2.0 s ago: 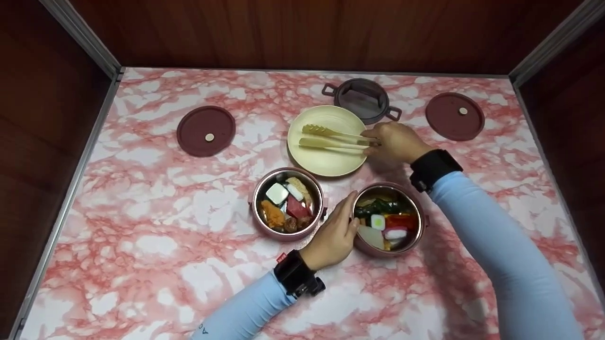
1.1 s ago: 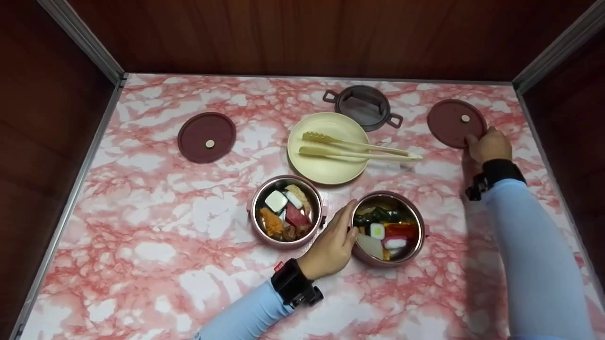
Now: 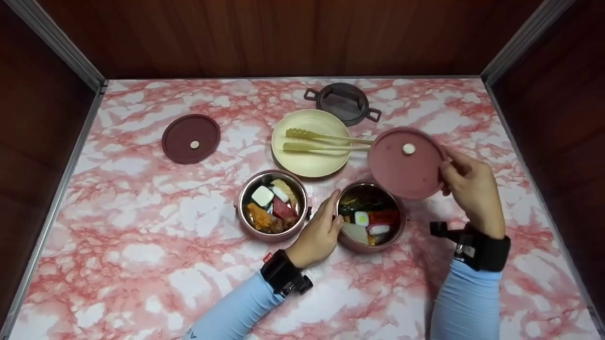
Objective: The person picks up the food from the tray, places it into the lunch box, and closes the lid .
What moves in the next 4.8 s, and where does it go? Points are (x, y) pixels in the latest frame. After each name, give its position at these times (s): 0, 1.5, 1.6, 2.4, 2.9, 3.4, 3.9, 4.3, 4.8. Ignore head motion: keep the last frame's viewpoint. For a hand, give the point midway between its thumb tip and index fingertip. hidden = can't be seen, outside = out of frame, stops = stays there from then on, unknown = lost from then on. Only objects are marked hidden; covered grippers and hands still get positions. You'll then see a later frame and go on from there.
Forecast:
round maroon lid with white valve: (407, 162) (372, 213) stops
left hand: (344, 199) (350, 200) (349, 200) (350, 200) (364, 198) (371, 210) stops
right hand: (444, 150) (392, 187) (392, 188) (395, 189) (409, 190) (390, 214) (389, 212) stops

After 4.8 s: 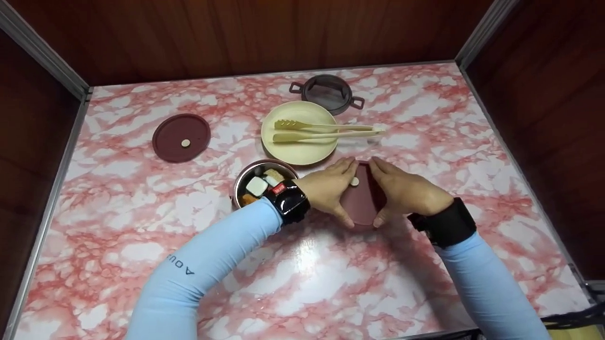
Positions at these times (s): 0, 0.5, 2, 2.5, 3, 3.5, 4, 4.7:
round maroon lid with white valve: (363, 194) (358, 193) (359, 191) (356, 192) (355, 192) (353, 185) stops
left hand: (358, 188) (352, 193) (347, 191) (347, 186) (347, 186) (290, 124) (174, 125) (162, 144)
right hand: (376, 188) (368, 191) (379, 190) (378, 190) (376, 188) (378, 173) (381, 166) (386, 169)

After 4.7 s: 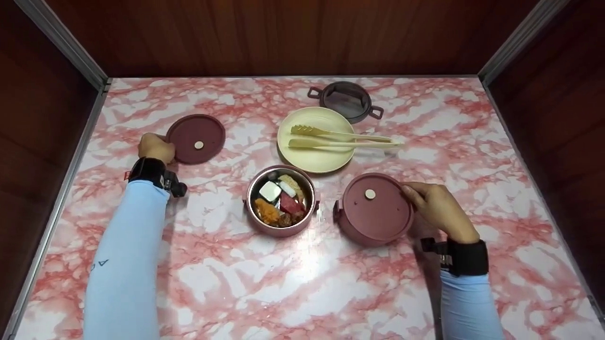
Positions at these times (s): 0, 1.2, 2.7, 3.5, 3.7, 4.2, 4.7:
round maroon lid with white valve: (196, 139) (289, 155) (280, 196) stops
left hand: (177, 141) (263, 150) (258, 193) (257, 176) (272, 183) (278, 192) (277, 190)
right hand: (403, 184) (333, 158) (310, 194) (318, 189) (316, 185) (305, 189) (306, 187)

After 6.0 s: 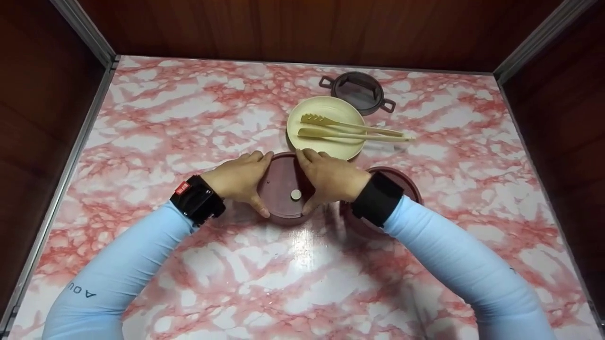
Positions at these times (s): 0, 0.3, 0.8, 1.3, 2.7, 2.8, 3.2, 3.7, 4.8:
round maroon lid with white valve: (287, 185) (287, 185) (286, 185) (288, 186) (288, 185) (289, 185) (288, 185) (288, 184) (334, 163)
pink steel-lined lunch box tier with meat and fried food: (287, 191) (287, 191) (287, 191) (287, 191) (288, 191) (289, 191) (288, 191) (289, 192) (335, 172)
left hand: (276, 179) (276, 178) (277, 180) (276, 178) (275, 179) (273, 180) (267, 182) (263, 180) (299, 161)
right hand: (304, 177) (304, 179) (304, 178) (315, 176) (321, 185) (320, 186) (323, 181) (329, 183) (384, 167)

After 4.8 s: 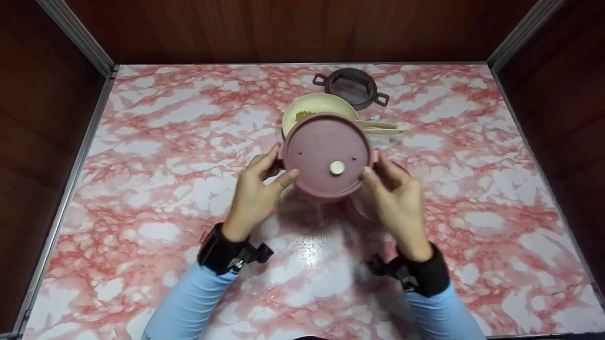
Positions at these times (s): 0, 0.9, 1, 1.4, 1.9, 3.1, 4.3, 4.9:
round maroon lid with white valve: (327, 156) (393, 176) stops
pink steel-lined lunch box tier with meat and fried food: (326, 163) (391, 183) stops
left hand: (292, 156) (365, 171) (366, 172) (366, 174) (367, 175) (353, 170) (341, 183) (341, 174)
right hand: (375, 157) (438, 176) (437, 177) (437, 179) (435, 180) (432, 182) (428, 187) (436, 182)

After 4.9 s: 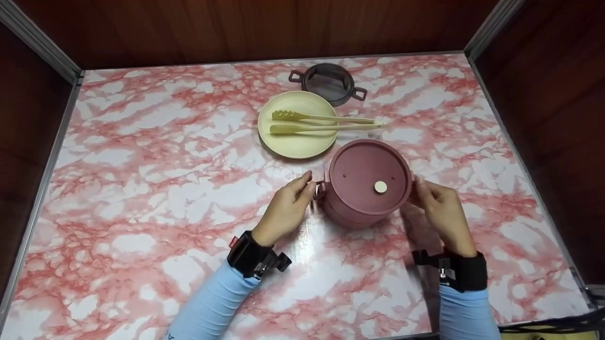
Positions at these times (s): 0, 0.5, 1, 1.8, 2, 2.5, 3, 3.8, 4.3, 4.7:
left hand: (318, 173) (332, 170) (335, 171) (340, 175) (341, 175) (338, 170) (347, 187) (341, 185) stops
right hand: (414, 177) (410, 176) (407, 178) (404, 181) (405, 178) (406, 178) (390, 199) (412, 170) (365, 74) (333, 73)

